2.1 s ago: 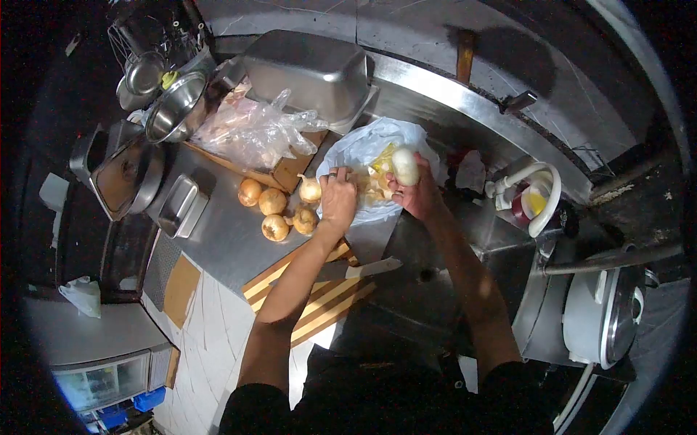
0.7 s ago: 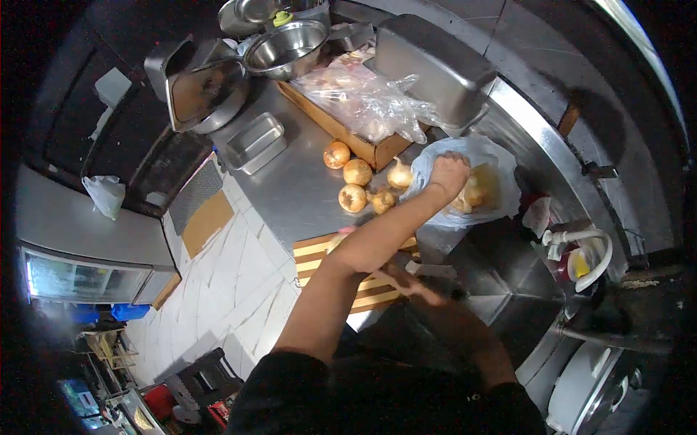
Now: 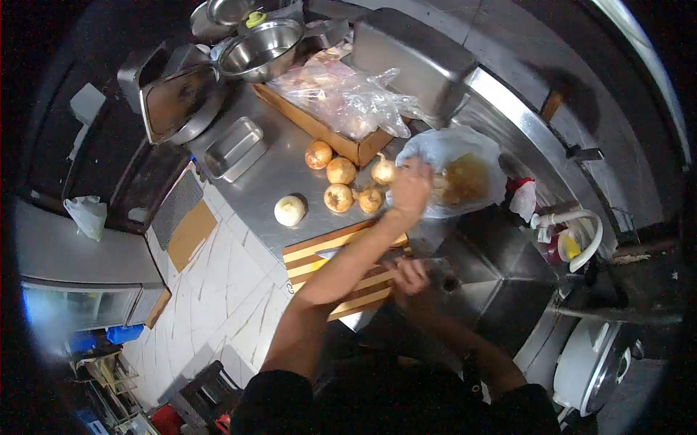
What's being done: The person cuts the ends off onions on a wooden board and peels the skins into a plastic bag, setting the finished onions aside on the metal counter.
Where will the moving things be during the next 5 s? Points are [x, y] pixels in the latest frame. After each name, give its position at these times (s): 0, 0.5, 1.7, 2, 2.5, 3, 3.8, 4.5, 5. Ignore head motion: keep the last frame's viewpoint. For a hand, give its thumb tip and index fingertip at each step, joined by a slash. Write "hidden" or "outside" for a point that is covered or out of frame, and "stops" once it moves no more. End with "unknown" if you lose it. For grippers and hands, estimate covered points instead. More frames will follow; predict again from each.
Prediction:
pale yellow onion: [383, 172] hidden [351, 273] [349, 271] [350, 275] [348, 276] [351, 277] [341, 279] [344, 283]
white-handled kitchen knife: [370, 259] [395, 268] [388, 284] [388, 280] [382, 281] [370, 281] [360, 266] [372, 265] [361, 268]
left hand: [422, 177]/[420, 165] [386, 173]/[384, 161] [367, 284]/[342, 260] [364, 280]/[340, 258] [363, 278]/[342, 263] [365, 278]/[343, 261] [367, 278]/[344, 263] [356, 283]/[334, 264] [344, 271]/[336, 268]
right hand: [394, 279]/[391, 258] [418, 282]/[410, 268] [403, 320]/[409, 316] [396, 316]/[401, 312] [392, 309]/[401, 294] [381, 309]/[388, 302] [372, 305]/[376, 291] [380, 286]/[385, 280] [368, 297]/[376, 287]

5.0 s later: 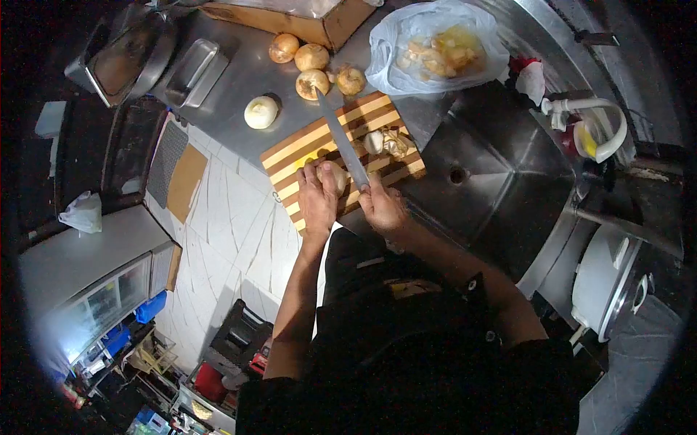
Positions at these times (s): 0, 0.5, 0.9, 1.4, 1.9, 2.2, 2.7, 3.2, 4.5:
pale yellow onion: [332, 178] [328, 178] [329, 178] [328, 179] [325, 177] [307, 179] [338, 165] [406, 55] [396, 43]
white-handled kitchen knife: [352, 159] [344, 166] [341, 167] [348, 167] [366, 119] [364, 120] [364, 120] [364, 120] [398, 131]
onion end and skin scraps: [384, 142] [384, 142] [384, 142] [384, 142] [384, 142] [365, 149] [366, 155] [444, 57] hidden
left hand: [328, 162]/[320, 162] [327, 168]/[317, 164] [328, 169]/[317, 164] [320, 167]/[314, 164] [327, 176]/[314, 158] [308, 177]/[298, 161] [348, 165]/[331, 150] [417, 46]/[407, 35] [363, 1]/[422, 31]
right hand: [363, 190]/[371, 178] [348, 187]/[355, 167] [344, 187]/[349, 172] [360, 185]/[368, 175] [391, 136]/[391, 116] [370, 156]/[379, 138] [352, 162]/[354, 147] [431, 52]/[427, 49] [403, 147]/[401, 129]

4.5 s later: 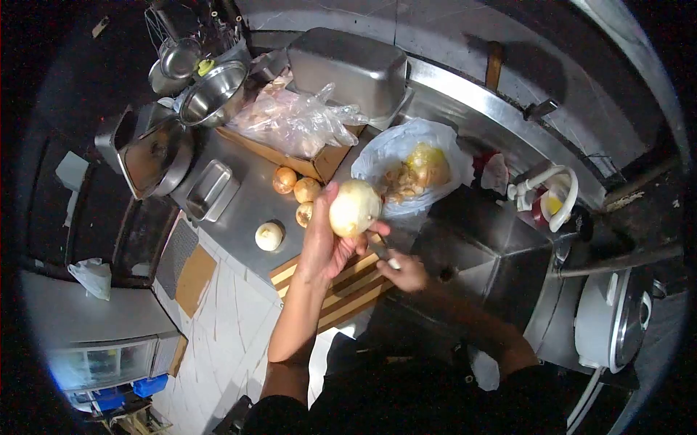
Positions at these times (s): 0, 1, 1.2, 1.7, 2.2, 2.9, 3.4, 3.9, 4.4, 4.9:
pale yellow onion: [354, 208] [386, 199] [390, 191] [383, 174] [390, 164] [385, 171] [388, 177] [388, 189] [372, 186] [379, 176]
white-handled kitchen knife: [380, 250] [385, 183] [409, 158] [406, 145] [397, 152] [404, 147] [404, 152] [407, 145] [434, 137] [418, 148]
left hand: [330, 180]/[372, 193] [378, 172]/[394, 183] [378, 169]/[398, 175] [367, 155]/[389, 162] [374, 148]/[394, 154] [372, 156]/[381, 156] [383, 160]/[393, 159] [381, 179]/[391, 168] [356, 174]/[366, 161] [366, 161]/[389, 164]
right hand: [383, 265]/[381, 249] [407, 204]/[412, 178] [426, 174]/[416, 167] [423, 158]/[421, 146] [411, 160]/[402, 173] [413, 168]/[411, 150] [418, 159]/[410, 162] [422, 158]/[418, 150] [445, 150]/[442, 145] [430, 158]/[429, 151]

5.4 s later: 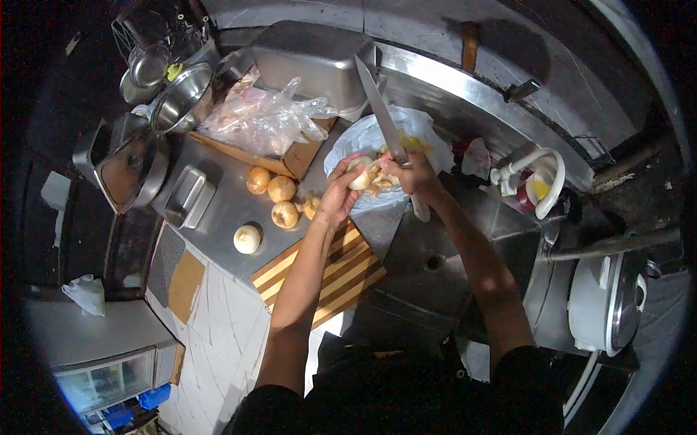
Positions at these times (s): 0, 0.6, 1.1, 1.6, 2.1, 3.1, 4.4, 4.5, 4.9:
pale yellow onion: [360, 173] [342, 169] [233, 209] stops
brown onion: [258, 179] [258, 179] [258, 179] [260, 180] [246, 201] [302, 290] [311, 279] [314, 277] [321, 277]
white-handled kitchen knife: [392, 138] [393, 128] [418, 159] [385, 217] [346, 283] [332, 289] [337, 281] [338, 278] [334, 269]
left hand: [357, 159]/[364, 153] [319, 155]/[355, 157] [244, 201]/[218, 202] [268, 187]/[254, 162] [260, 205]/[238, 187] [294, 291]/[293, 279] [310, 274]/[299, 267] [316, 271]/[302, 265] [323, 271]/[312, 268]
right hand: [381, 161]/[382, 161] [400, 145]/[402, 134] [424, 191]/[427, 180] [398, 245]/[399, 246] [360, 301]/[362, 298] [346, 309]/[351, 301] [348, 299]/[352, 287] [349, 298]/[353, 284] [346, 293]/[350, 282]

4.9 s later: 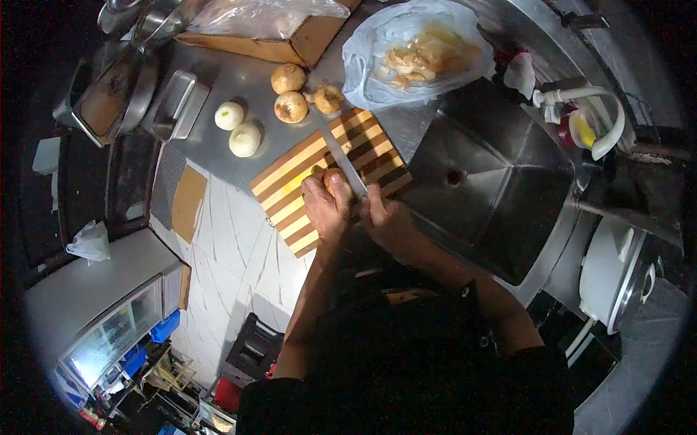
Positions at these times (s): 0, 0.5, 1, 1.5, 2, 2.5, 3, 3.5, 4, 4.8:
brown onion: [334, 183] [336, 183] [336, 184] [323, 195] [316, 183] [322, 182] [318, 188] stops
white-handled kitchen knife: [351, 173] [349, 169] [345, 174] [345, 177] [350, 185] [363, 168] [332, 177] [326, 177] [327, 177] [338, 185]
left hand: [336, 174]/[323, 171] [334, 175]/[325, 172] [336, 176]/[326, 174] [346, 203]/[325, 175] [310, 170]/[299, 164] [337, 175]/[311, 165] [315, 179]/[308, 170] [315, 181]/[306, 178] stops
right hand: [364, 203]/[369, 189] [353, 197]/[362, 187] [366, 219]/[370, 204] [365, 203]/[367, 178] [362, 210]/[365, 189] [377, 200]/[382, 180] [344, 203]/[348, 184] [340, 205]/[344, 192] [327, 199]/[338, 186] [345, 201]/[354, 191]

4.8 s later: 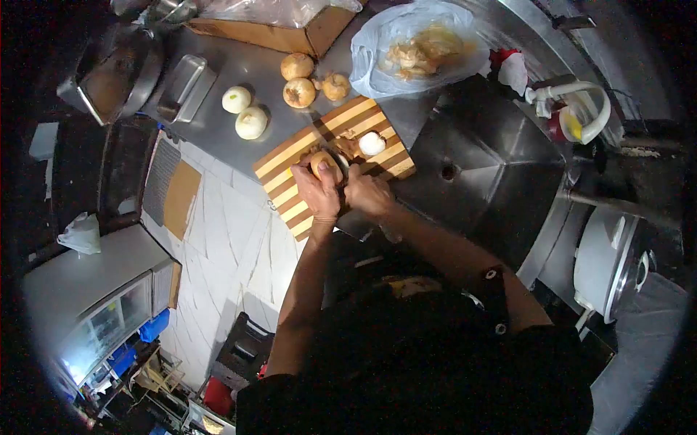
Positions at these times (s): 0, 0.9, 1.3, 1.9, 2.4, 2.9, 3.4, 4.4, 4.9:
brown onion: [325, 167] [287, 165] [325, 120] [392, 55] [343, 49] [363, 61] [404, 44] [408, 39] [392, 42]
white-handled kitchen knife: [343, 165] [344, 156] [362, 158] [362, 158] [362, 158] [376, 149] [466, 49] [432, 30] [454, 26]
onion end and skin scraps: [371, 144] [371, 144] [378, 116] [446, 35] [413, 52] hidden hidden hidden hidden
left hand: [324, 159]/[312, 156] [278, 166]/[271, 150] [339, 121]/[317, 100] [382, 47]/[390, 43] [324, 41]/[340, 37] [356, 52]/[355, 32] [385, 18]/[402, 30] [395, 19]/[402, 23] [372, 18]/[391, 18]
right hand: [349, 183]/[357, 174] [358, 171]/[369, 137] [365, 112]/[370, 94] [437, 34]/[432, 30] [417, 51]/[419, 29] [378, 170]/[381, 150] [450, 48]/[459, 30] [428, 57]/[440, 30] [456, 35]/[449, 36]

